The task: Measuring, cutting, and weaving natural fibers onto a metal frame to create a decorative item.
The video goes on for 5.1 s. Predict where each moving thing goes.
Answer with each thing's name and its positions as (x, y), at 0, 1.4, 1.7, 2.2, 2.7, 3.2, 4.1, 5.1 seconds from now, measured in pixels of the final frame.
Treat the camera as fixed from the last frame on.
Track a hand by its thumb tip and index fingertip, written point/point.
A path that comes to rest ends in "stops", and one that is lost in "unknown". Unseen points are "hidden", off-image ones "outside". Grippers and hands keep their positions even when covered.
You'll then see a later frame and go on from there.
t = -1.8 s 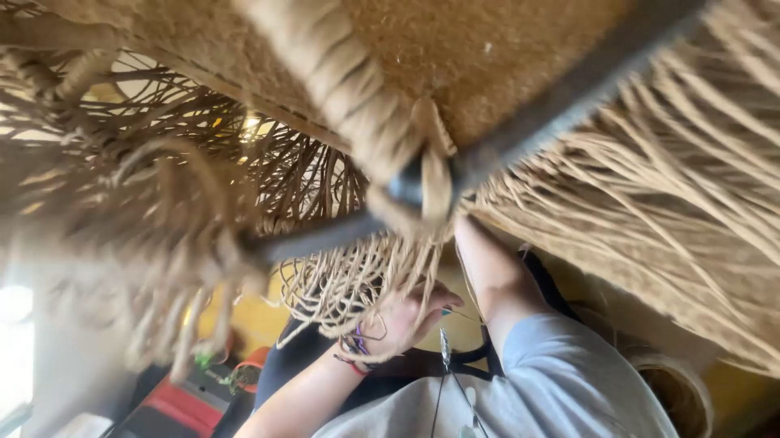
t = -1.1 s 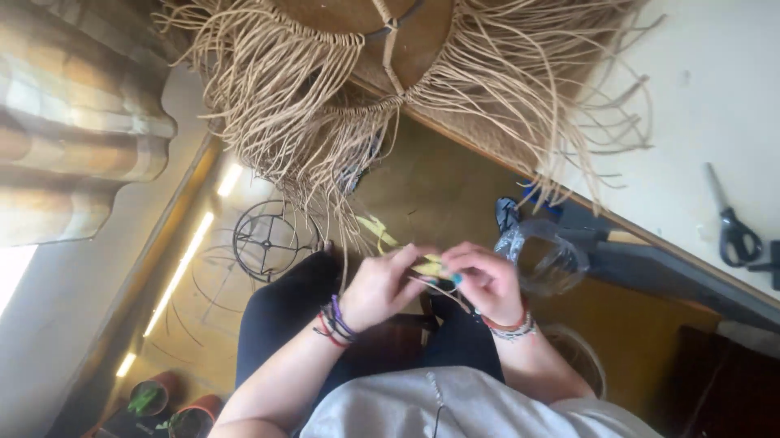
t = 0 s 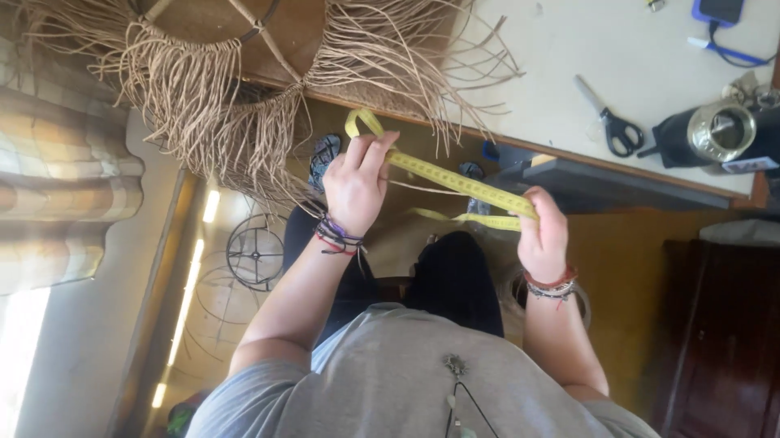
yellow measuring tape: (457, 183) hidden hidden hidden (425, 248) (432, 248) (556, 86) outside
tan fiber strand: (433, 190) (417, 255) (420, 269) (418, 319) (423, 284) (448, 289) (513, 120) outside
left hand: (386, 153)/(394, 138) (384, 228)/(388, 224) (401, 236)/(411, 235) (410, 236)/(416, 235) (431, 233)/(422, 236) (437, 247)/(448, 242) (499, 47)/(514, 49) outside
right hand: (528, 208)/(512, 211) (465, 264)/(458, 273) (447, 269)/(435, 275) (449, 313)/(423, 302) (443, 291)/(424, 290) (471, 235)/(457, 245) (617, 74)/(589, 80) outside

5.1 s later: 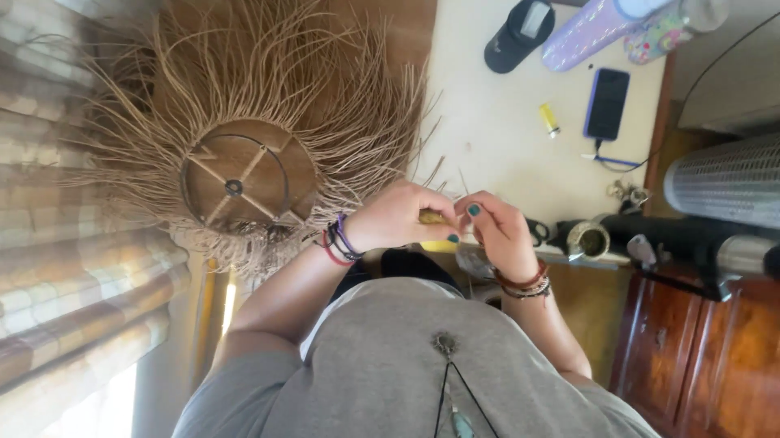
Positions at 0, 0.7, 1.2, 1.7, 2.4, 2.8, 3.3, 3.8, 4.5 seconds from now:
yellow measuring tape: (433, 219) (462, 203) (478, 186) (467, 236) (418, 304) (383, 293) (387, 279) (431, 321) (434, 331)
tan fiber strand: (464, 190) (523, 167) (492, 178) (471, 218) (418, 299) (384, 295) (389, 299) (431, 317) (375, 298)
left hand: (446, 231)/(453, 233) (458, 174)/(470, 160) (487, 174)/(488, 162) (470, 226)/(473, 221) (401, 285)/(404, 287) (322, 273)/(329, 273) (343, 288)/(332, 272) (405, 314)/(397, 323) (431, 330)/(430, 332)
right hand: (479, 208)/(458, 217) (524, 174)/(506, 189) (496, 189)/(479, 205) (479, 241)/(466, 255) (436, 317)/(425, 314) (439, 311)/(429, 296) (434, 307)/(428, 310) (464, 331)/(456, 331) (445, 332)/(440, 338)

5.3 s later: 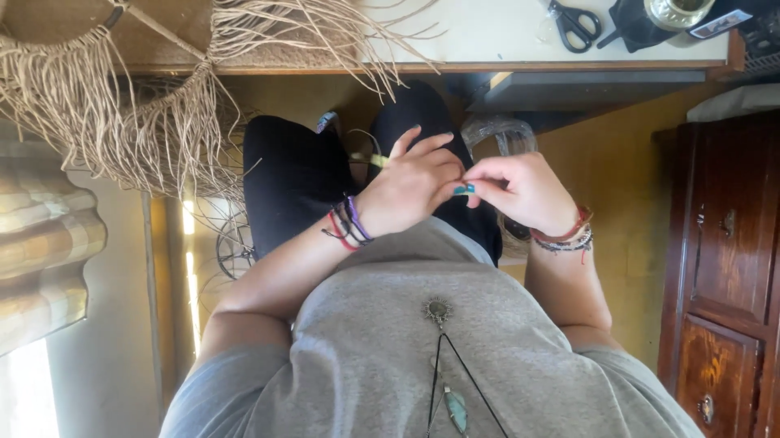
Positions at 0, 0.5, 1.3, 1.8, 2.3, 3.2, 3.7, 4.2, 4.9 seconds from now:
yellow measuring tape: (380, 161) (447, 166) (459, 179) (434, 178) (425, 169) (452, 177) (448, 173) (446, 165) (449, 162)
tan fiber strand: (363, 134) (404, 154) (459, 172) (433, 169) (421, 162) (368, 89) (326, 85) (335, 74) (320, 80)
left hand: (455, 188)/(455, 185) (350, 153)/(344, 170) (422, 168)/(429, 169) (366, 159)/(365, 168) (331, 148)/(327, 155) (422, 174)/(425, 173) (406, 167)/(407, 173) (398, 160)/(398, 169) (390, 152)/(386, 165)
right hand: (478, 188)/(468, 195) (549, 186)/(536, 181) (504, 179)/(493, 179) (514, 180)/(505, 185) (523, 179)/(516, 186) (485, 174)/(473, 175) (490, 172)/(479, 172) (497, 166)/(487, 164) (510, 163)/(500, 162)

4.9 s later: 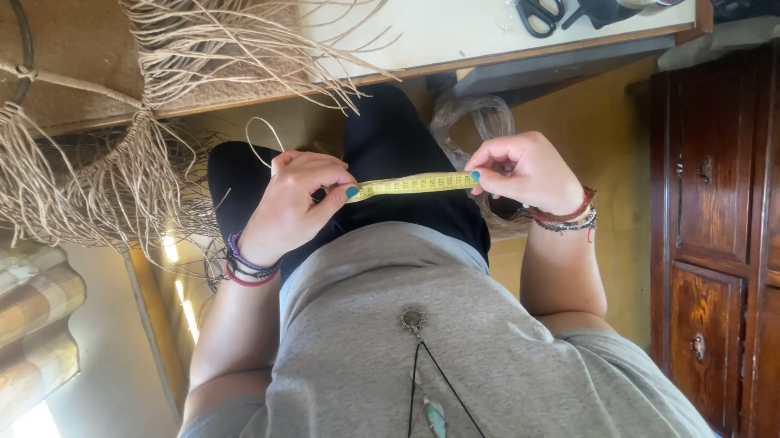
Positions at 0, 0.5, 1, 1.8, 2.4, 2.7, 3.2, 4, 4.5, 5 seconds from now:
yellow measuring tape: (414, 185) (417, 185) (415, 185) (435, 203) hidden hidden hidden hidden hidden hidden
black-handled scissors: (534, 11) (534, 11) (534, 11) (534, 11) (534, 11) (534, 11) outside (416, 205) (380, 188) (389, 188)
tan fiber strand: (266, 124) (272, 126) (270, 126) (314, 177) (307, 179) (296, 163) (289, 163) (260, 167) (252, 174) (259, 164)
left hand: (352, 186)/(351, 199) (353, 187)/(351, 200) (354, 188)/(351, 201) (417, 197)/(425, 192) (419, 181)/(424, 184) (404, 164)/(410, 170) (398, 154)/(402, 162) (355, 153)/(363, 167) (364, 180)/(372, 194) (369, 182)/(380, 199)
right hand: (477, 175)/(467, 175) (482, 174)/(471, 174) (478, 175)/(472, 178) (453, 190)/(444, 188) (432, 138)/(414, 127) (427, 137)/(413, 119) (562, 34)/outside (450, 239)/(432, 203) (395, 231)/(390, 198) (394, 233)/(397, 210)

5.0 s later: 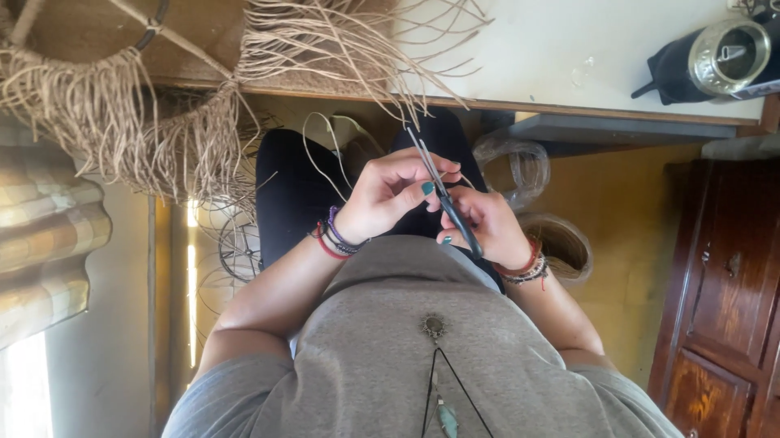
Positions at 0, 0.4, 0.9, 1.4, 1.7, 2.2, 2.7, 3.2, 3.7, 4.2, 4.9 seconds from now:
black-handled scissors: (444, 197) (503, 124) (480, 53) stops
tan fiber strand: (338, 148) (365, 147) (378, 146) (399, 136) (451, 142) (501, 146) (499, 139) (552, 175) (407, 135) (344, 171) (364, 194)
long tan fiber cord: hidden (493, 180) (508, 181) (528, 186) (576, 199) (620, 202) (603, 196) (520, 170) (438, 144) (349, 196) (374, 226)
left hand: (432, 186)/(435, 205) (444, 164)/(444, 184) (464, 181)/(461, 189) (478, 180)/(475, 192) (529, 192)/(525, 202) (576, 196)/(574, 203) (562, 193)/(555, 202) (548, 171)/(542, 193) (411, 146)/(420, 139) (336, 180)/(345, 167) (231, 112)/(165, 79)
right hand: (437, 240)/(442, 221) (491, 164)/(513, 132) (567, 78)/(573, 47) (676, 136)/(704, 132) (749, 120)/(760, 117) (702, 126)/(755, 94) (723, 131)/(726, 114) (645, 159)/(612, 145) (435, 170)/(420, 168) (363, 200)/(355, 220) (422, 200)/(412, 200)

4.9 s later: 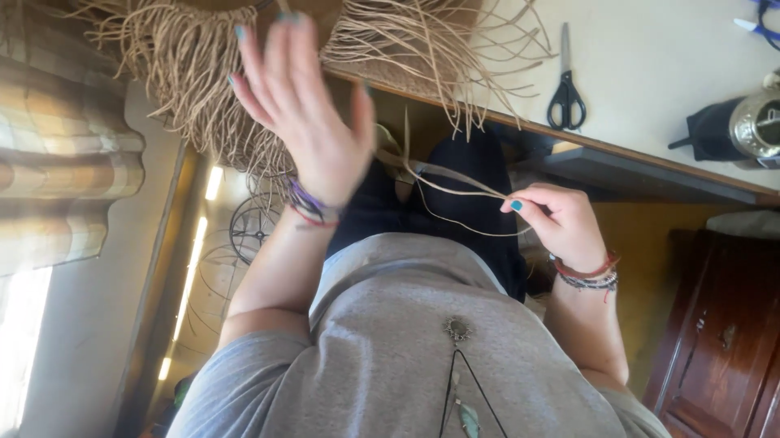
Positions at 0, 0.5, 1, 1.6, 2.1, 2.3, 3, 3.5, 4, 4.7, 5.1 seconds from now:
black-handled scissors: (565, 83) (565, 83) (565, 83) (565, 83) (565, 83) (565, 83) (565, 83) (565, 83) (586, 96) (526, 212) (514, 220)
tan fiber strand: (457, 191) (470, 185) (317, 213) (439, 160) (466, 183) (456, 173) (492, 188) (421, 222) (420, 218) (419, 244) (425, 239)
long tan fiber cord: (461, 224) (487, 190) (483, 146) (479, 190) (490, 188) (464, 201) (507, 191) (535, 161) (531, 149) (563, 187) (545, 189)
left hand: (369, 86)/(341, 42) (402, 171)/(399, 174) (480, 222)/(488, 181) (396, 180)/(387, 131) (402, 177)/(405, 178) (375, 173)/(381, 160) (463, 189)/(466, 188) (476, 173)/(481, 188) (473, 168)/(477, 174) (503, 190)/(490, 203) (493, 217)/(478, 231)
right hand: (516, 207)/(506, 206) (553, 203)/(542, 201) (494, 208)/(492, 211) (520, 194)/(513, 197) (553, 195)/(545, 200) (546, 197)/(536, 203) (537, 192)/(532, 200) (583, 122)/(590, 101) (591, 115)/(608, 110) (518, 261)/(515, 204) (517, 259)/(513, 233)

